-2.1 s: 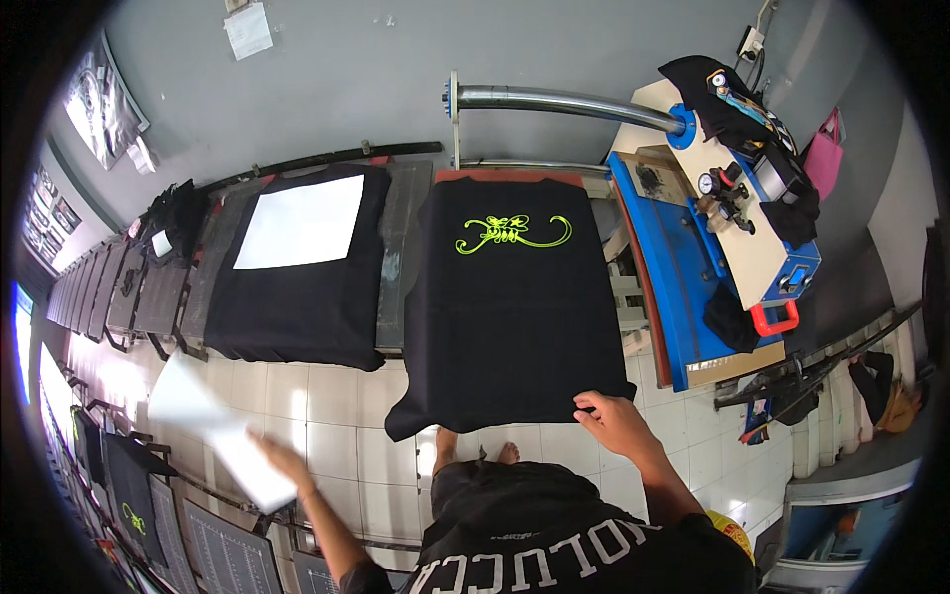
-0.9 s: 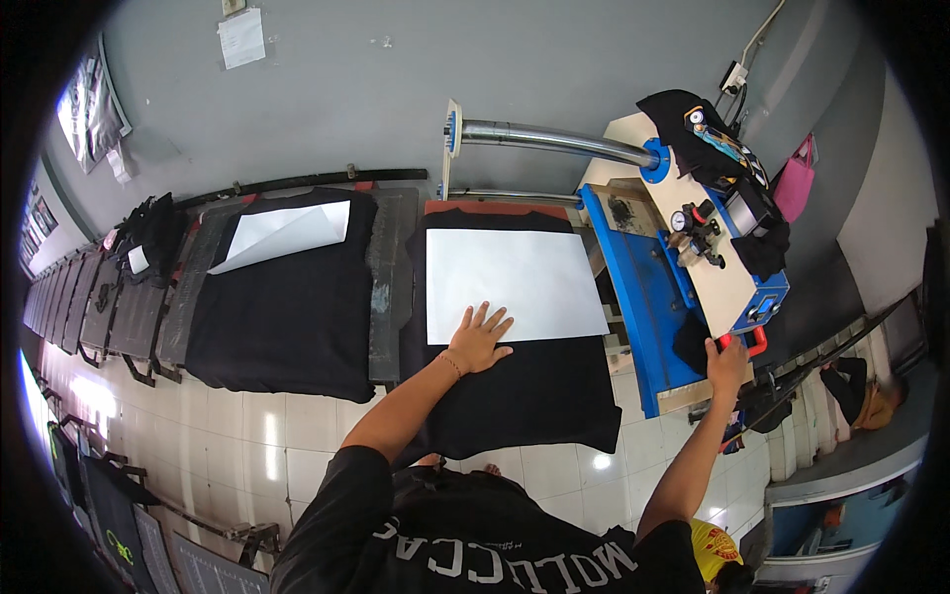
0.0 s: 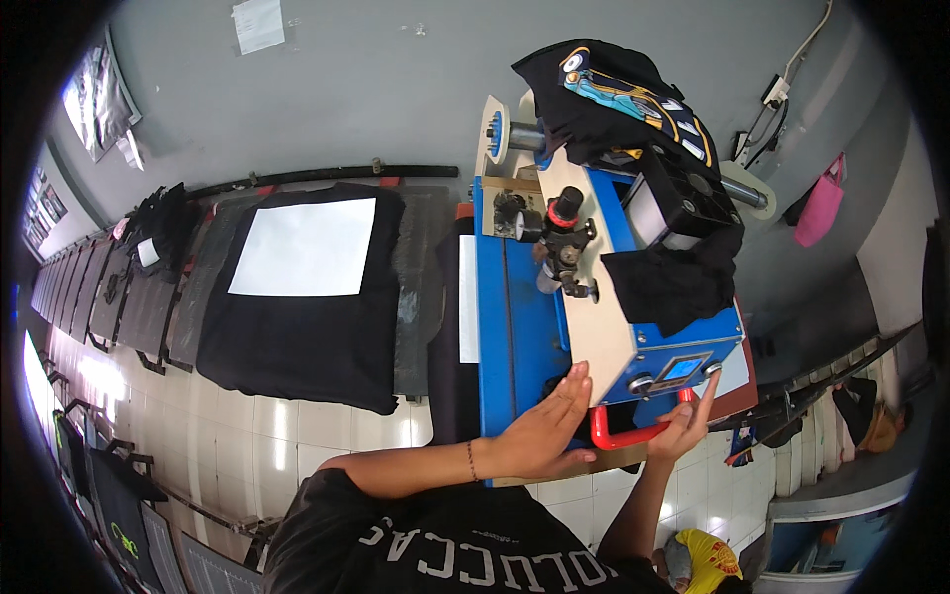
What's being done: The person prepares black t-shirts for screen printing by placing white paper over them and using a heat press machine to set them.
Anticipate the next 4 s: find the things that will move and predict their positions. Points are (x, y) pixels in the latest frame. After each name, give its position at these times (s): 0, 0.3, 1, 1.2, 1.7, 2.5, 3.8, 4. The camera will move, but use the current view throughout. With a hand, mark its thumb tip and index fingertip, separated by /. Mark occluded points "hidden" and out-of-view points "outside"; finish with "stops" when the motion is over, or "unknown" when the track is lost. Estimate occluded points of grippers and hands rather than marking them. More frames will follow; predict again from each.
white paper sheet: (304, 248) (304, 248) (304, 248) (304, 248) (293, 247) (366, 239) (464, 284) (438, 273)
left hand: (594, 458)/(589, 378) (596, 464)/(588, 378) (378, 365)/(373, 334) (301, 328)/(296, 314) (241, 292)/(245, 293) (266, 267)/(250, 255) (403, 304)/(408, 275) (386, 399)/(402, 389)
right hand: (689, 406)/(719, 372) (686, 404)/(713, 367) (695, 404)/(721, 376) (700, 421)/(723, 401) (250, 290)/(255, 270) (387, 199)/(394, 204) (526, 321)/(578, 315) (476, 313)/(517, 292)

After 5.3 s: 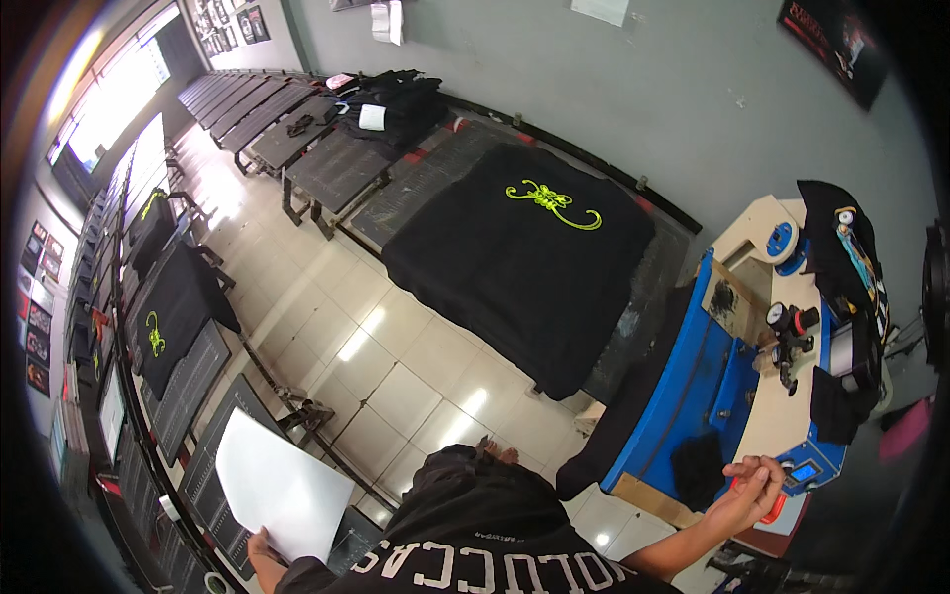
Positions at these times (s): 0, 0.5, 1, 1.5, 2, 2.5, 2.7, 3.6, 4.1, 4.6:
left hand: (260, 529)/(254, 534) (254, 441)/(236, 435) (552, 328)/(553, 301) (556, 334)/(558, 308) stops
right hand: (767, 472)/(765, 457) (774, 501)/(777, 492) (758, 486)/(746, 487) (758, 495)/(740, 497) stops

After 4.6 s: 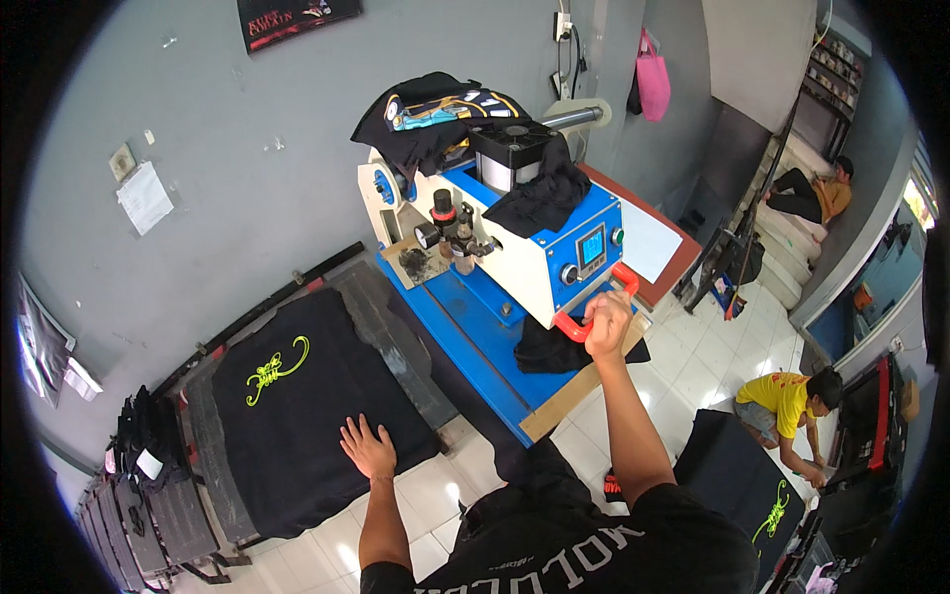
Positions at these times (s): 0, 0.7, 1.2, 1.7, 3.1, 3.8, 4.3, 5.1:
white paper sheet: hidden hidden (424, 328) (424, 328) (480, 276) (302, 309) (199, 331) (254, 395)
black t-shirt with neon green print: (460, 389) (460, 389) (460, 389) (519, 364) (498, 329) (236, 337) (226, 431) (280, 450)
blue and cream heat press head with red handle: (496, 264) (493, 261) (499, 257) (575, 211) (605, 179) stops
left hand: (379, 429)/(359, 417) (377, 431)/(358, 419) (407, 436)/(390, 422) (484, 444)/(496, 447) (406, 456)/(411, 447) (116, 374)/(124, 368) (166, 488)/(174, 486) (258, 532)/(266, 532)
right hand: (602, 301)/(592, 317) (600, 305)/(592, 319) (609, 299)/(598, 311) (660, 233)/(657, 244) (639, 279)/(632, 267) (300, 183)/(304, 185) (339, 360)/(354, 344) (413, 442)/(421, 444)

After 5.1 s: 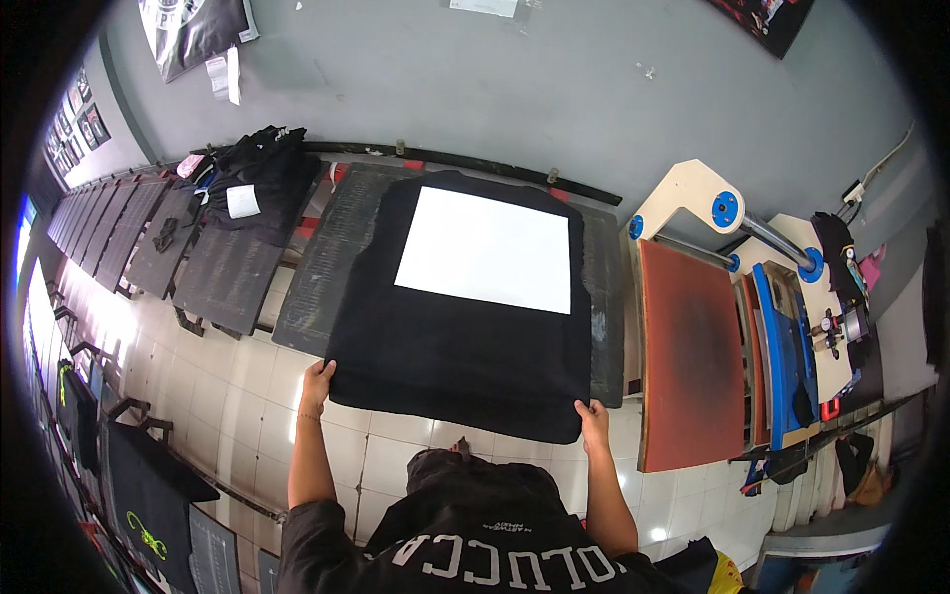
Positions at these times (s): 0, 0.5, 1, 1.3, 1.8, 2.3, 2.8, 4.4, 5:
black t-shirt with neon green print: (689, 564) (689, 564) (689, 564) outside outside outside outside (735, 348) (709, 315)
left hand: (334, 361)/(340, 365) (321, 382)/(326, 387) (452, 437)/(451, 431) (573, 504)/(565, 499) (604, 566)/(598, 566) (613, 576)/(615, 576) (636, 581)/(639, 583) (720, 149)/(697, 132) (469, 307)/(481, 287)
right hand: (576, 402)/(581, 409) (556, 424)/(564, 427) (559, 560)/(577, 557) (577, 560)/(581, 562) (593, 584)/(587, 584) (602, 592)/(598, 589) outside unknown

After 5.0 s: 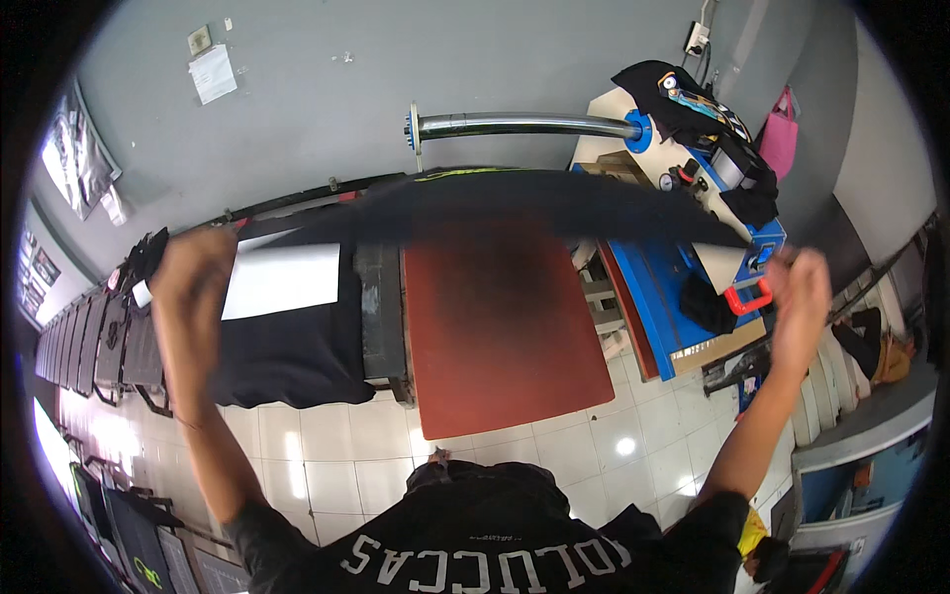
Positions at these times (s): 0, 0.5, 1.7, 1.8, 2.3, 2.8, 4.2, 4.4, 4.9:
white paper sheet: hidden outside (241, 592) (215, 534) (481, 309) (485, 263) (534, 257) (567, 255) (567, 255)
black t-shirt with neon green print: (497, 208) (494, 326) (564, 337) stops
blue and cream heat press head with red handle: (690, 215) (690, 215) (690, 215) (690, 215) (690, 215) (690, 215) (682, 244) (676, 240) (659, 242)
left hand: (219, 268)/(223, 251) (386, 460)/(387, 447) (260, 549)/(241, 548) (262, 493)/(241, 483) (465, 364)/(489, 352) (413, 325)/(435, 324) (492, 318)/(515, 304) (518, 314)/(540, 290) (531, 362)/(525, 345)
right hand: (798, 259)/(788, 260) (652, 414)/(648, 412) (513, 463)/(511, 446) (510, 467)/(510, 450) (657, 430)/(657, 415) (752, 328)/(763, 316) (745, 311)/(756, 297) (767, 302)/(780, 279) (760, 312)/(772, 288)

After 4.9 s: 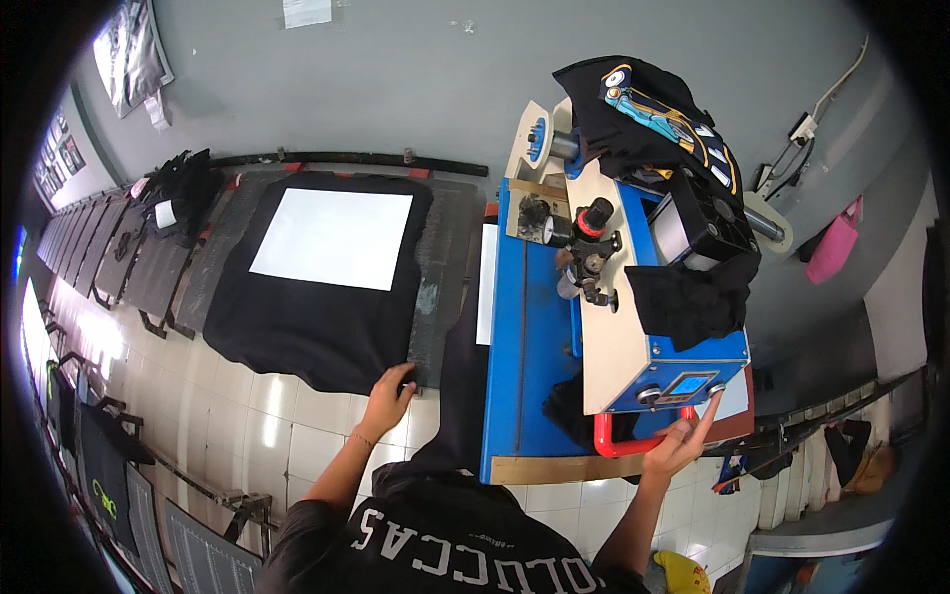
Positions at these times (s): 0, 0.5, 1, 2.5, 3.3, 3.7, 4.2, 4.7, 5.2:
white paper sheet: (334, 238) (334, 238) (334, 238) (423, 231) (481, 190) (469, 287) (396, 370) (476, 495) (426, 549)
left hand: (412, 386)/(412, 367) (375, 420)/(376, 408) (277, 307)/(276, 301) (281, 259)/(264, 246) (394, 213)/(393, 194) (418, 264)/(415, 238) (289, 357)/(265, 343) (313, 387)/(327, 385) (325, 386)/(327, 385)
right hand: (685, 422)/(720, 393) (684, 418)/(717, 388) (705, 425)/(737, 402) (430, 190)/(438, 196) (459, 214)/(503, 206) (471, 314)/(521, 312) (378, 386)/(402, 391) (531, 524)/(540, 513) (484, 577)/(502, 551)

